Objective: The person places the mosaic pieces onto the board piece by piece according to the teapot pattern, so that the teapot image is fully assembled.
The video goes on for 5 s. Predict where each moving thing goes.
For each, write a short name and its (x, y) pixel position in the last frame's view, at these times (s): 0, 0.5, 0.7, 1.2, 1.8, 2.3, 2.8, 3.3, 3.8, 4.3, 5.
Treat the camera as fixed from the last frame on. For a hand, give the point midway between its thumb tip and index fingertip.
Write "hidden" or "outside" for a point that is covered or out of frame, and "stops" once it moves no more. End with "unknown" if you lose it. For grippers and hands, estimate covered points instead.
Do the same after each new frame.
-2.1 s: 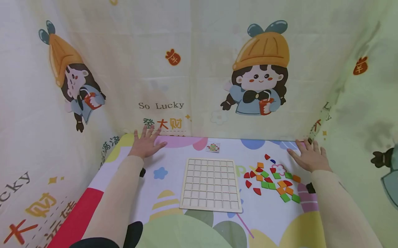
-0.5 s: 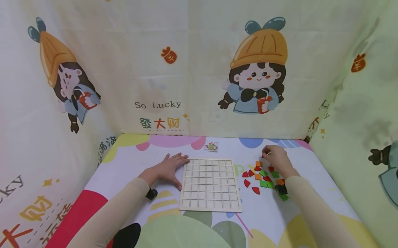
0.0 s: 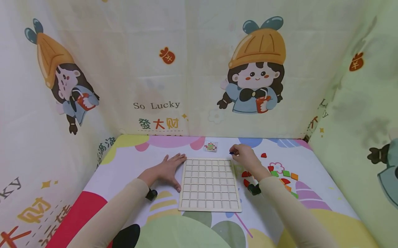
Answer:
blue semicircle mosaic piece: (231, 153) (211, 158) (207, 161) stops
red quarter-circle mosaic piece: (264, 156) (264, 156) (264, 156) (264, 156) (264, 156) (264, 156) (264, 156) (264, 156) (255, 156) (237, 154) (214, 159)
right hand: (231, 156) (211, 161) (207, 163) (207, 164) (211, 162) (240, 155) (265, 151) (267, 157) (260, 156) (241, 154) (216, 157)

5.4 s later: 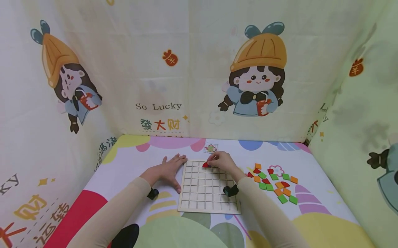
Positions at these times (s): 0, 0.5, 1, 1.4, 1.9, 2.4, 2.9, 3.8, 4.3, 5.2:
orange square mosaic piece: (258, 166) (258, 166) (258, 166) (258, 166) (258, 166) (258, 166) (258, 167) (230, 166) (214, 168) (208, 170)
right hand: (208, 164) (203, 167) (203, 168) (212, 163) (234, 160) (257, 167) (260, 169) (231, 166) (213, 168) (207, 169)

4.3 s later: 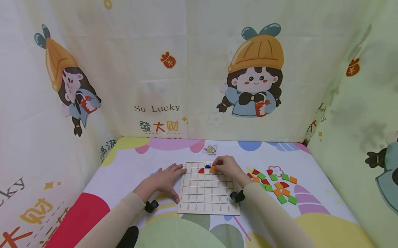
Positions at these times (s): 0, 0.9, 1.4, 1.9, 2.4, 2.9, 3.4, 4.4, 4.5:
red quarter-circle mosaic piece: (244, 177) (244, 177) (244, 177) (244, 177) (244, 177) (243, 178) (228, 172) (214, 171) (214, 171)
right hand: (213, 169) (207, 170) (210, 174) (232, 175) (246, 183) (243, 181) (229, 175) (214, 172) (214, 172)

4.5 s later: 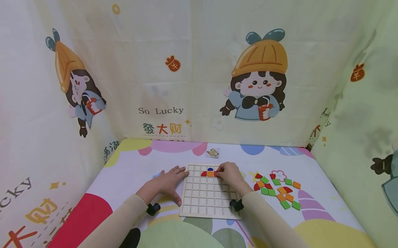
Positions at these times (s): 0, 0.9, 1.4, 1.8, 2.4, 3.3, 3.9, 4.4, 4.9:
red quarter-circle mosaic piece: (257, 187) hidden hidden (259, 185) (254, 182) (227, 179) (224, 181) stops
right hand: (216, 176) (228, 179) (249, 190) (260, 194) (256, 187) (229, 181) (226, 183) (228, 185) (245, 193)

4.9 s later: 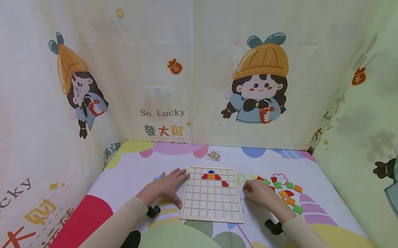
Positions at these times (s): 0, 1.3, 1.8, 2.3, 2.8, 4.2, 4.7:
red quarter-circle mosaic piece: hidden (240, 186) (233, 190) stops
red quarter-circle mosaic piece: (258, 203) (258, 203) (258, 203) hidden hidden (256, 199) (241, 193)
right hand: (246, 196) (240, 191) (233, 190) (233, 191) (234, 192) (256, 204) (243, 196)

